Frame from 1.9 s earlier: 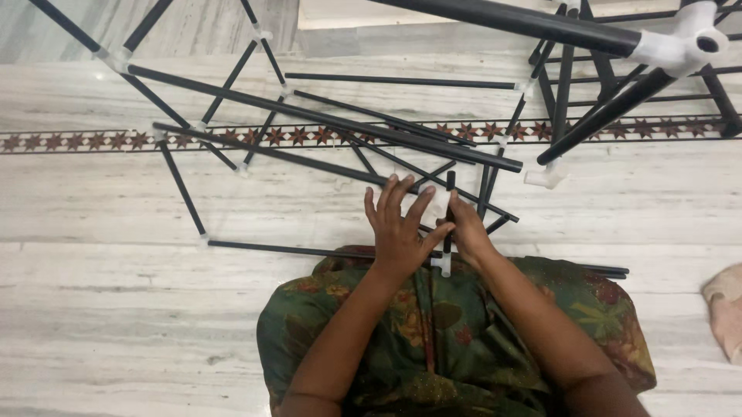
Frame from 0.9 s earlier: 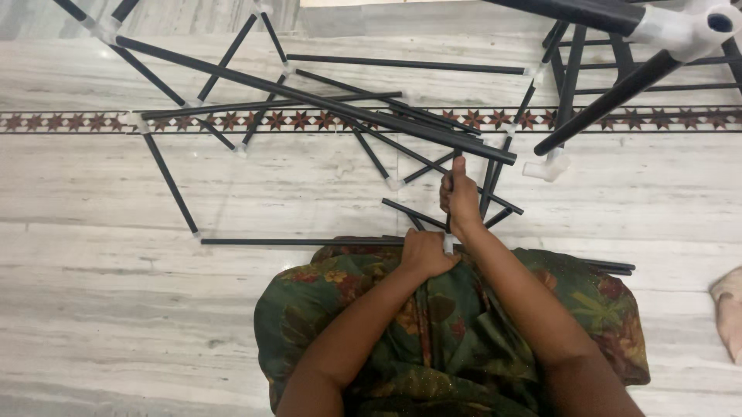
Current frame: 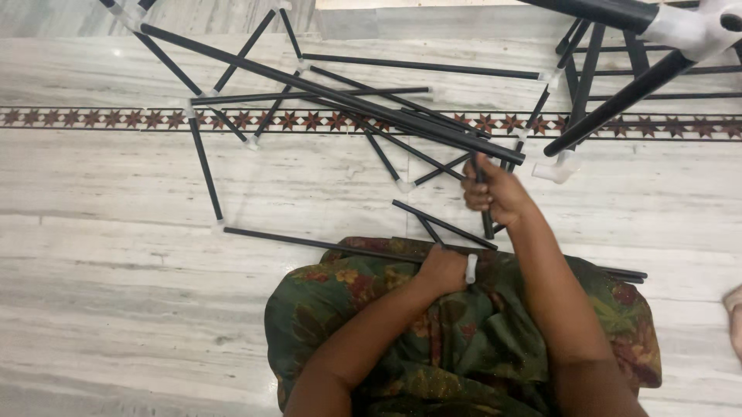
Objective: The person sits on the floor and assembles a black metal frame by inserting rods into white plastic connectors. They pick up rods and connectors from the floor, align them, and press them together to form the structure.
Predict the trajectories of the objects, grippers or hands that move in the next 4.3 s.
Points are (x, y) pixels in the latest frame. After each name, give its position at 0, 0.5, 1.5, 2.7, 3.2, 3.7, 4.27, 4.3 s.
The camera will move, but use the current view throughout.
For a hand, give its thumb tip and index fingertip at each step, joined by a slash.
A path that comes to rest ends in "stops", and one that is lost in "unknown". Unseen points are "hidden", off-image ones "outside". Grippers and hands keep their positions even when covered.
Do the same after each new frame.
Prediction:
short black rod: (482, 197) (449, 198) (454, 219) stops
long black rod: (343, 249) (344, 238) (350, 228) (322, 222) (335, 228) (369, 235) (380, 224) (388, 224)
short black rod: (206, 169) (199, 168) (199, 181) (180, 157) (198, 157) (218, 184) (231, 198) (238, 203)
long black rod: (310, 95) (292, 88) (276, 86) (282, 82) (281, 78) (300, 92) (307, 105) (315, 107)
white plastic connector: (471, 269) (468, 250) (472, 218) (523, 206) hidden hidden hidden hidden
white plastic connector: (220, 226) (221, 222) (229, 233) (198, 219) (220, 213) (244, 239) (255, 253) (263, 258)
white plastic connector: (187, 108) (171, 108) (158, 123) (157, 90) (170, 95) (189, 124) (203, 142) (209, 146)
white plastic connector: (436, 90) (412, 79) (395, 59) (411, 86) hidden hidden hidden hidden
short black rod: (515, 225) (515, 225) (515, 225) (515, 225) (505, 225) (544, 240) stops
left hand: (467, 273)/(459, 269) (457, 259)/(461, 242) (444, 212)/(435, 222) (426, 214)/(414, 226) (427, 232)/(417, 238) (454, 236)/(459, 221) (378, 192)/(374, 182) (355, 184)/(349, 172)
right hand: (482, 148)/(473, 175) (450, 200)/(455, 178) (465, 222)/(469, 216) (507, 213)/(504, 205) (464, 231)/(458, 218) (485, 219)/(482, 214) (499, 192)/(492, 193) (507, 187)/(498, 189)

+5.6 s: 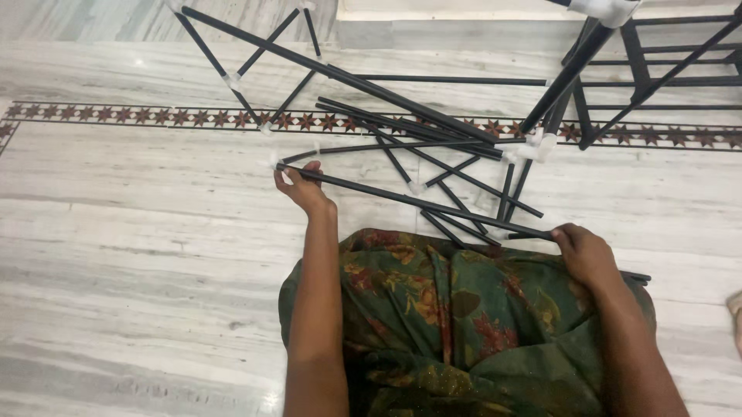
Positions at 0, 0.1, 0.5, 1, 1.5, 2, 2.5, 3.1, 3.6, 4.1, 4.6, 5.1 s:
long black rod: (417, 203) (424, 203) (473, 231) (464, 219) (460, 223) (460, 228) (474, 225) hidden hidden hidden hidden hidden
short black rod: (299, 156) (309, 152) (356, 132) (348, 132) (349, 131) (351, 133) (344, 132) (354, 126) (374, 144) (354, 155) (323, 198) (321, 197)
long black rod: (423, 144) (430, 140) (456, 130) (433, 127) (431, 128) (432, 129) (430, 126) (454, 109) (503, 163) (499, 182) (483, 201) (484, 199)
white plastic connector: (277, 163) (287, 167) (349, 171) (345, 180) (340, 182) (341, 184) (333, 180) (347, 194) (329, 205) hidden hidden hidden
white plastic connector: (317, 148) (326, 141) (360, 121) (360, 118) (359, 119) (361, 119) (353, 115) (366, 80) (423, 98) (371, 151) (354, 163) (344, 161)
white plastic connector: (534, 140) (543, 140) (551, 138) hidden hidden hidden hidden hidden hidden (622, 214) (608, 239) (626, 237)
left hand: (285, 168)/(276, 168) (300, 173)/(286, 174) (355, 168)/(344, 167) (336, 173)/(345, 166) (333, 175)/(345, 167) (332, 177)/(344, 168) (325, 174)/(335, 166) (347, 189)/(344, 166) (333, 214)/(344, 184) (371, 172)/(355, 146) (353, 162)/(355, 176) (345, 158)/(350, 168)
right hand: (552, 233)/(554, 233) (546, 237)/(557, 237) (450, 236)/(455, 207) (438, 216)/(440, 206) (432, 222)/(439, 210) (430, 227)/(441, 221) (448, 209)/(453, 212) (455, 209)/(462, 191) (487, 170)/(506, 151) (466, 181)/(473, 172) (449, 189)/(456, 193) (447, 189)/(453, 186)

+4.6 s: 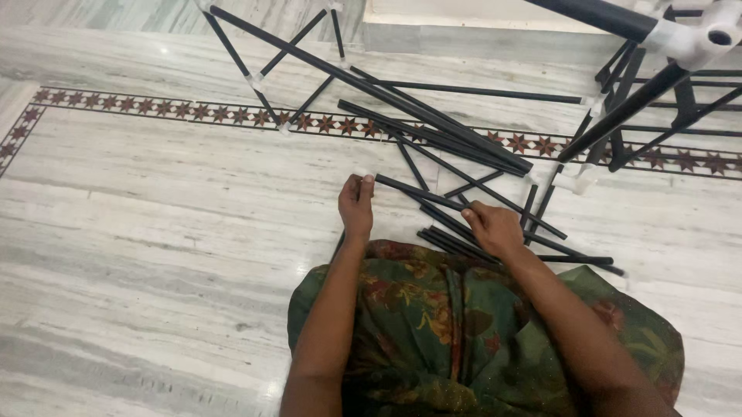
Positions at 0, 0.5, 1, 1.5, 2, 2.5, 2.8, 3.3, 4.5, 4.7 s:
short black rod: (342, 237) (339, 230) (336, 224) (370, 221) (370, 221) (370, 221) (370, 221) (370, 221) (370, 221) (367, 215)
long black rod: (499, 225) (501, 223) (482, 213) (475, 213) (424, 214) (301, 187) (319, 187) (317, 187) (387, 164) (436, 163)
white plastic connector: (370, 178) (360, 175) (360, 175) (397, 202) (397, 202) hidden hidden hidden hidden (395, 205)
white plastic connector: (630, 277) (649, 277) (605, 222) (606, 222) (555, 225) (511, 229) (488, 232) (453, 236) hidden hidden
left hand: (369, 176)/(369, 190) (361, 171)/(365, 181) (363, 175)/(355, 178) (326, 177)/(370, 175) (239, 198)/(276, 196) (366, 185)/(380, 194) (353, 185)/(372, 202) (328, 182)/(349, 198) (417, 194)/(405, 186) (383, 218)/(372, 204)
right hand: (464, 209)/(471, 213) (463, 210)/(469, 207) (463, 216)/(459, 206) (456, 218)/(448, 200) (472, 217)/(470, 212) (439, 222)/(443, 206) (458, 208)/(463, 208) (444, 237)/(430, 217) (462, 227)/(463, 213) (492, 216)/(498, 206)

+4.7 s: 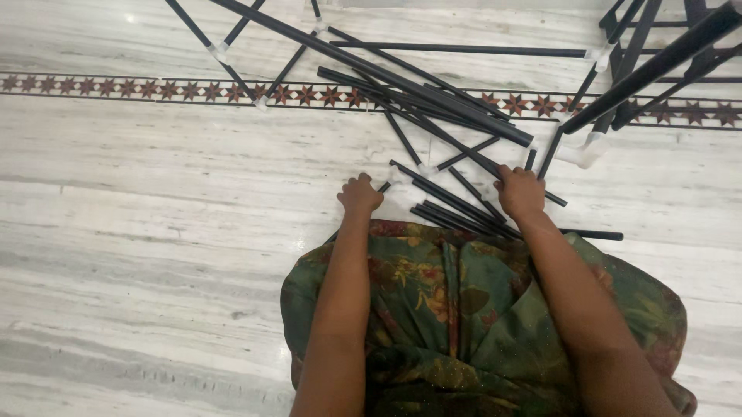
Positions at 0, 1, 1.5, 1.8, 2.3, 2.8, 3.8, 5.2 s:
short black rod: (362, 208) (388, 186) (384, 177) (377, 159) (360, 178) (385, 187) hidden hidden
long black rod: (435, 130) (467, 128) hidden hidden hidden hidden hidden hidden
white plastic connector: hidden (472, 190) (489, 197) hidden hidden hidden hidden hidden
white plastic connector: (393, 180) (325, 176) (322, 214) (410, 207) (432, 215) (492, 191) hidden hidden
short black rod: (403, 139) (403, 139) (403, 139) (403, 139) (403, 139) (403, 139) (403, 139) (425, 146)
short black rod: (467, 154) (467, 154) (467, 154) (467, 154) (467, 154) (467, 154) (466, 158) (450, 227)
white plastic connector: (428, 170) (428, 170) (428, 170) (428, 170) (428, 170) (428, 170) (428, 170) (407, 195)
left hand: (382, 193)/(369, 180) (436, 187)/(444, 178) (396, 156)/(398, 161) (336, 148)/(362, 150) (311, 163)/(333, 163) (356, 166)/(348, 158) (378, 159)/(362, 155) (403, 166)/(421, 165)
right hand: (497, 183)/(503, 172) (471, 180)/(461, 181) (490, 200)/(484, 194) (472, 189)/(473, 173) (427, 222)/(424, 204) (479, 212)/(483, 190) (441, 189)/(435, 167) (445, 225)/(447, 234)

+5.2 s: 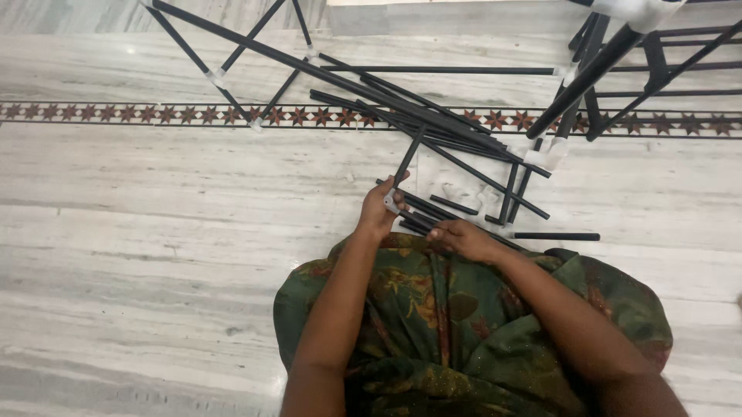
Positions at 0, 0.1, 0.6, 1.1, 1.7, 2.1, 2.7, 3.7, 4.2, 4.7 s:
short black rod: (409, 156) (403, 155) (386, 156) (392, 159) (432, 200) (433, 202) (445, 205) (445, 205) (445, 205) hidden
short black rod: (429, 227) (429, 223) (427, 212) (448, 199) hidden hidden hidden hidden hidden hidden
white plastic connector: (392, 202) (388, 201) (377, 197) (367, 193) (389, 186) (395, 179) (392, 189) hidden hidden hidden
short black rod: (509, 192) (509, 192) (509, 192) (509, 192) (509, 192) (509, 192) (509, 192) (511, 199) (494, 197) (460, 208)
long black rod: hidden hidden hidden hidden hidden hidden hidden hidden (372, 133) (349, 146)
white plastic connector: hidden hidden hidden hidden hidden hidden hidden hidden (474, 186) (433, 185)
short black rod: (453, 205) (453, 205) hidden hidden hidden hidden (453, 184) (429, 176) stops
left hand: (390, 176)/(407, 175) (385, 175)/(401, 174) (374, 175)/(382, 169) (370, 172)/(378, 168) (386, 170)/(402, 180) (402, 174)/(403, 182) (397, 187)/(394, 183) (425, 197)/(421, 189) (416, 185)/(413, 178) (428, 190)/(420, 161)
right hand: (431, 231)/(433, 241) (430, 228)/(438, 233) (435, 223)/(432, 206) (462, 211)/(460, 195) (442, 217)/(437, 230) (438, 210)/(441, 230) (467, 202)/(464, 180) (498, 192)/(527, 182) (495, 189)/(490, 194) (451, 214)/(453, 201)

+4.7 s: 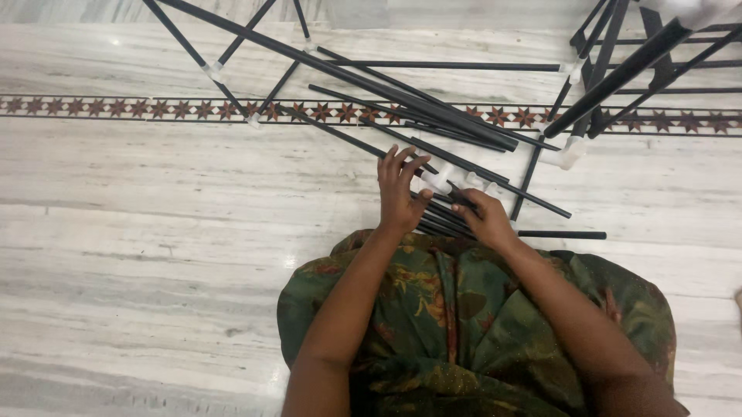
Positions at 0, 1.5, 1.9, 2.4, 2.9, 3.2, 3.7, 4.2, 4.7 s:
short black rod: (467, 203) (456, 217) (497, 176) (490, 158) stops
long black rod: (354, 140) (353, 141) (342, 143) (368, 150) (361, 161) (336, 156) (349, 174) (351, 155) (356, 145)
white plastic connector: (437, 180) (417, 208) (392, 202) (456, 212) (449, 218) (445, 222) (482, 202) hidden hidden
short black rod: (562, 234) (562, 234) (562, 234) (562, 234) (562, 234) (562, 234) (562, 234) (562, 234) (542, 226)
white plastic connector: (507, 227) (507, 227) (507, 227) (507, 227) (507, 227) (507, 227) (507, 227) (507, 227) (490, 225)
short black rod: (527, 177) (527, 177) (527, 177) (527, 177) (527, 177) (527, 177) (527, 177) (527, 177) (513, 175)
left hand: (435, 185)/(426, 155) (431, 203)/(420, 201) (407, 191)/(399, 197) (470, 231)/(459, 195) (366, 169)/(350, 178) (358, 170)/(369, 166) (364, 176)/(362, 174) (384, 178)/(363, 169) (401, 180)/(383, 167)
right hand: (455, 208)/(456, 195) (441, 211)/(452, 227) (479, 183)/(484, 174) (467, 190)/(441, 210) (446, 213)/(430, 202) (437, 214)/(422, 207) (476, 212)/(475, 194) (529, 240)/(536, 226) (516, 227)/(516, 228)

